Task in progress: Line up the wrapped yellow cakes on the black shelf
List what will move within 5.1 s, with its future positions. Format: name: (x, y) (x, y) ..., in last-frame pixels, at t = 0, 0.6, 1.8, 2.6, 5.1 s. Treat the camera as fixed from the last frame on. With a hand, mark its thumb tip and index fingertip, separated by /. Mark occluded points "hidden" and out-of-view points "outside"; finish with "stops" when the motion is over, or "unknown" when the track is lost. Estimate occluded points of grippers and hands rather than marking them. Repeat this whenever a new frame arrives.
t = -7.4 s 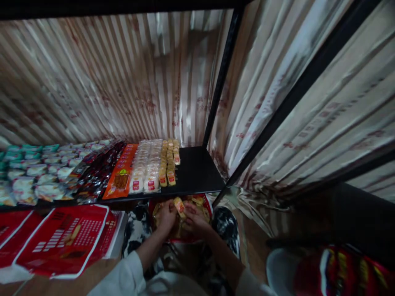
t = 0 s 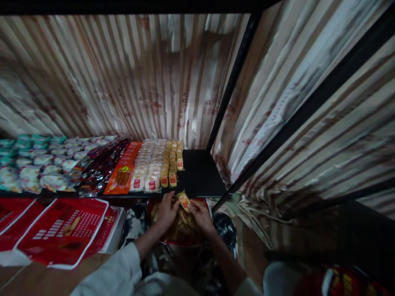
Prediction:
wrapped yellow cake: (184, 201) (187, 182) (182, 169) stops
left hand: (177, 201)/(175, 192) (187, 192)/(184, 179) (187, 178)/(183, 171) (186, 177)/(183, 171) (169, 209)/(165, 208)
right hand: (188, 203)/(187, 201) (191, 185)/(190, 182) (184, 170)/(185, 167) (183, 169)/(183, 166) (171, 210)/(170, 209)

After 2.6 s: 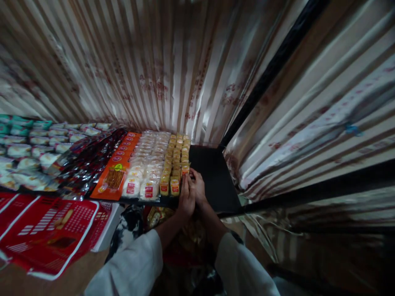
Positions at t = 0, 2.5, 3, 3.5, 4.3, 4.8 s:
wrapped yellow cake: hidden hidden (177, 218) (189, 193) (185, 175) (185, 177)
left hand: (191, 186)/(188, 177) (167, 221)/(163, 217) (174, 226)/(177, 223) (183, 214)/(183, 201) (192, 196)/(190, 184) (191, 195)/(189, 184)
right hand: (187, 175)/(188, 170) (169, 222)/(168, 221) (176, 229)/(174, 222) (192, 203)/(191, 193) (189, 183)/(189, 173) (188, 183)/(189, 173)

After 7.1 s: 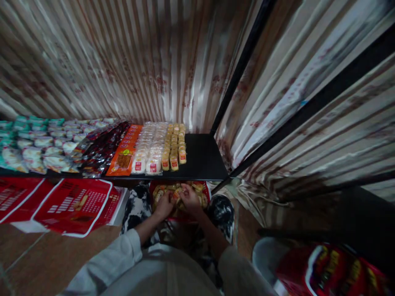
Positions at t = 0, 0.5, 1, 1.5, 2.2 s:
wrapped yellow cake: (177, 195) (185, 179) (187, 162) (183, 161) (182, 161)
left hand: (174, 199)/(174, 195) (180, 184)/(181, 183) (179, 178)/(182, 173) (180, 176)/(183, 170) (179, 176)/(183, 168)
right hand: (180, 192)/(179, 186) (184, 184)/(185, 177) (188, 167)/(188, 159) (186, 166)/(186, 156) (184, 165)/(185, 158)

